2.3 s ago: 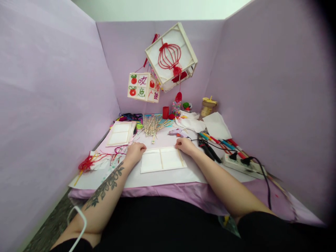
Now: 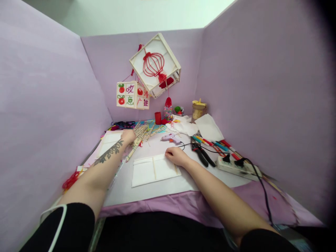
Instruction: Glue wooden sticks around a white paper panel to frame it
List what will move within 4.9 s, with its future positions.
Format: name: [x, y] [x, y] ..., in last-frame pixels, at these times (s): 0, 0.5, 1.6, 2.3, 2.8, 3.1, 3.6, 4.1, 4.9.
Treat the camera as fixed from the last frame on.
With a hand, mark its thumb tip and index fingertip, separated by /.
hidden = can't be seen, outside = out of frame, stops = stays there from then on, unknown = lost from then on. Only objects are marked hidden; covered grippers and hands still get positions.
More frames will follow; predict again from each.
white paper panel with stick frame: [155, 169] [155, 169] [155, 169] [155, 169] [155, 169] [155, 169] [155, 169] [155, 169] [161, 163]
wooden stick: hidden [141, 131] [177, 143] [174, 140] [175, 138] [186, 135] [155, 133] [147, 132] hidden
clear plastic chopstick wrapper: hidden [141, 131] [166, 150] [156, 148] [150, 144] hidden hidden hidden hidden
left hand: [136, 137]/[135, 135] [149, 139]/[149, 139] [162, 155]/[164, 159] [149, 151]/[152, 155] [144, 147]/[146, 150] [138, 142]/[138, 140] [146, 148]/[149, 149] [141, 143]/[142, 148] unknown
right hand: [167, 154]/[165, 156] [167, 156]/[166, 157] [171, 142]/[165, 146] [185, 134]/[189, 138] [192, 132]/[195, 136] [198, 131]/[200, 133] [173, 146]/[175, 144] [172, 154]/[171, 152] [174, 149]/[170, 149]

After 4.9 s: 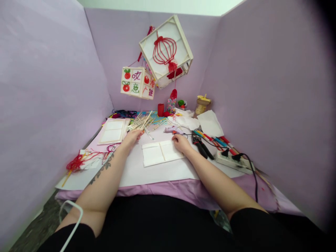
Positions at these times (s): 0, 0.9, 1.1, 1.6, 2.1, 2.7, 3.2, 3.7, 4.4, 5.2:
black pruning shears: [202, 146] [202, 146] [202, 146] [202, 146] [202, 146] [202, 146] [202, 146] [200, 148] [197, 149] [195, 162]
right hand: [176, 140]/[172, 140] [175, 142]/[173, 140] [175, 142]/[173, 141] [174, 143]/[173, 142] [174, 143]/[173, 143] [174, 143]/[173, 143] [174, 143]/[173, 143] [187, 137]/[185, 139] [199, 159]/[198, 155] [201, 170]/[196, 172]

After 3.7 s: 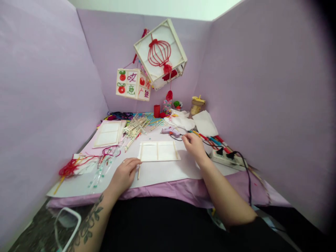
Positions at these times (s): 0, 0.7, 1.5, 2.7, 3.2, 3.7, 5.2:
wooden stick: [140, 160] [140, 160] [140, 162] [138, 162] [138, 161] [136, 156] [146, 143]
black pruning shears: [196, 147] [194, 150] [193, 162] [161, 154] [159, 153] [161, 152] [163, 157]
left hand: [136, 166]/[142, 164] [136, 167]/[142, 164] [135, 165]/[133, 167] [141, 175]/[139, 171] [141, 173]/[140, 169] [134, 168]/[128, 161] [139, 158]/[140, 147]
right hand: [184, 138]/[182, 140] [196, 159]/[195, 155] [198, 170]/[194, 173] [165, 160]/[168, 155] [163, 160]/[168, 154] [167, 161]/[172, 157] [170, 169]/[173, 166]

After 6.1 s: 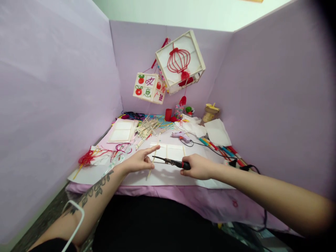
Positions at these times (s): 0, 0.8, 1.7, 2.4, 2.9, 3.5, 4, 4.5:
wooden stick: [150, 169] [138, 165] [149, 156] [154, 157] stops
black pruning shears: [174, 163] [211, 162] [209, 159] stops
left hand: [154, 167]/[157, 146] [141, 165]/[145, 152] [152, 154]/[151, 155] [157, 158]/[155, 160] [157, 157]/[156, 159] [153, 152]/[153, 153] [155, 159]/[158, 154] [156, 161]/[158, 154]
right hand: [181, 173]/[185, 170] [215, 171]/[218, 163] [188, 164]/[185, 166] stops

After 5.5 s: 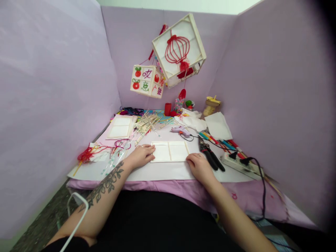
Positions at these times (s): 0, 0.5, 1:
right hand: [189, 159]/[186, 161] [188, 135]/[188, 136] [180, 132]/[183, 130]

